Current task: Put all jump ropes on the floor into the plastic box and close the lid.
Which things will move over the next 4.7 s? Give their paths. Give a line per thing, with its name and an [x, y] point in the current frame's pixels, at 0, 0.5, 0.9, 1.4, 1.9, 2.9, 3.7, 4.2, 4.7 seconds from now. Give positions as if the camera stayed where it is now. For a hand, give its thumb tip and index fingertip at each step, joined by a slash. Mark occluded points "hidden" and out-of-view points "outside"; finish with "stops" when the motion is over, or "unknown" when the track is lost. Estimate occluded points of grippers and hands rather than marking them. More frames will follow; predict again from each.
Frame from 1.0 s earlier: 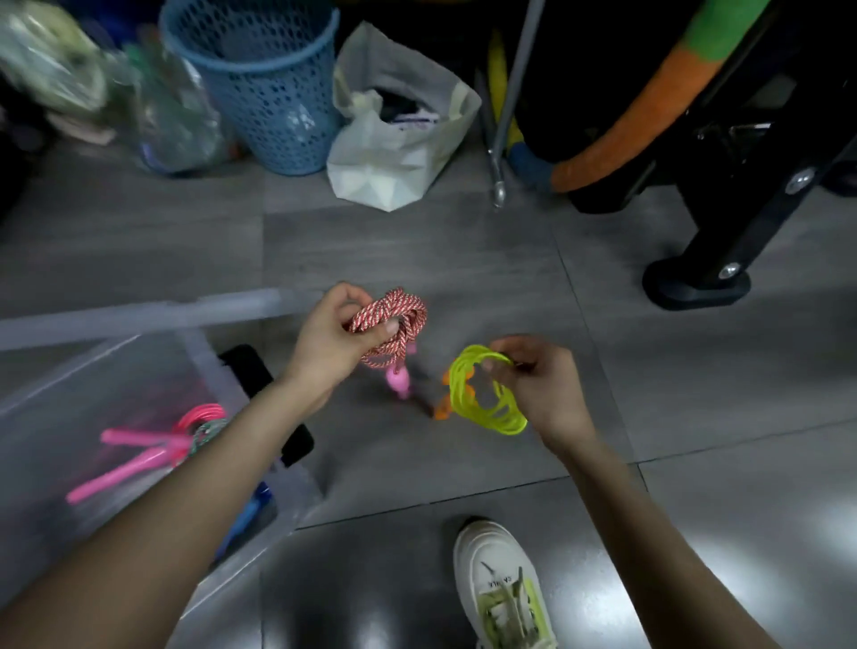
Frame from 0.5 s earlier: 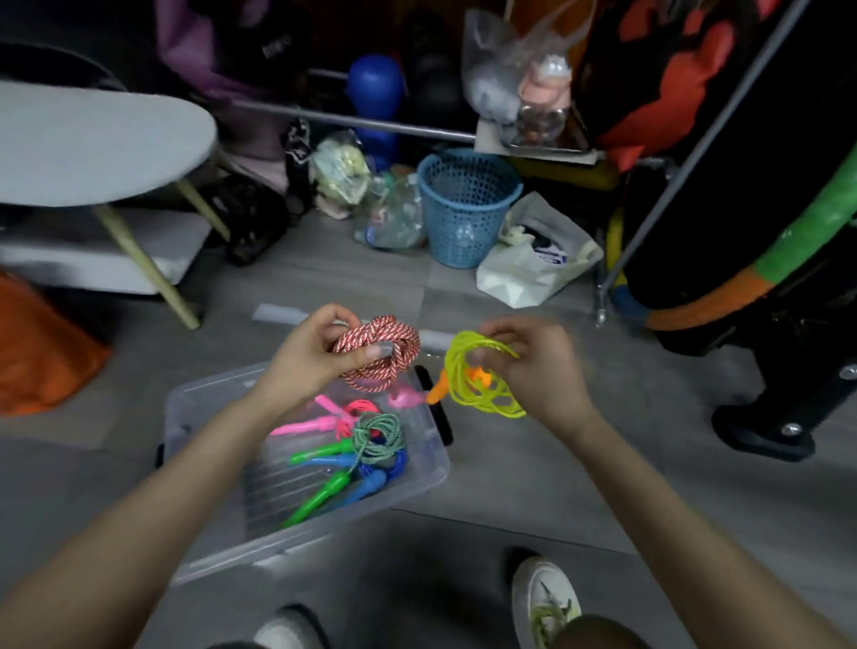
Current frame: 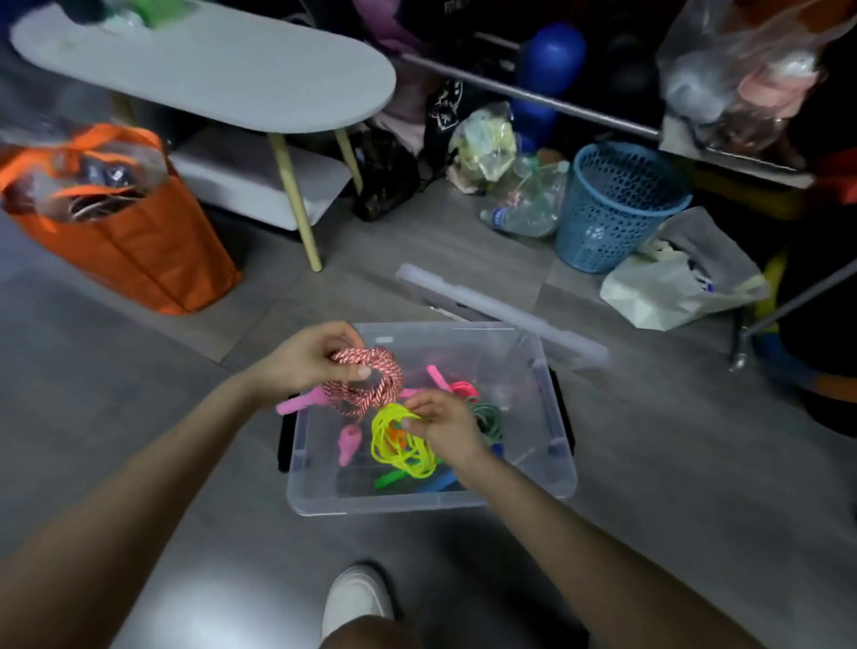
red and white jump rope with pink handles: [362, 383] [429, 404] [415, 410] stops
yellow jump rope with orange handles: [402, 440] [465, 443] stops
clear plastic box lid with black handle: [502, 314] [502, 314] [502, 314] [500, 313] [458, 327] [433, 410] stops
left hand: [370, 375]/[361, 358] [428, 396]/[428, 385] [433, 368]/[427, 360] [469, 303]/[478, 280] [420, 368]/[422, 338] [379, 488]/[381, 464] [315, 422]/[298, 426] [309, 430]/[297, 432] [318, 426]/[307, 427]
right hand: [404, 430]/[407, 411] [480, 426]/[474, 418] [507, 384]/[498, 367] [538, 330]/[544, 317] [519, 365]/[514, 342] [536, 504]/[505, 474] [527, 440]/[582, 418] [527, 438]/[585, 400] [533, 437]/[570, 422]

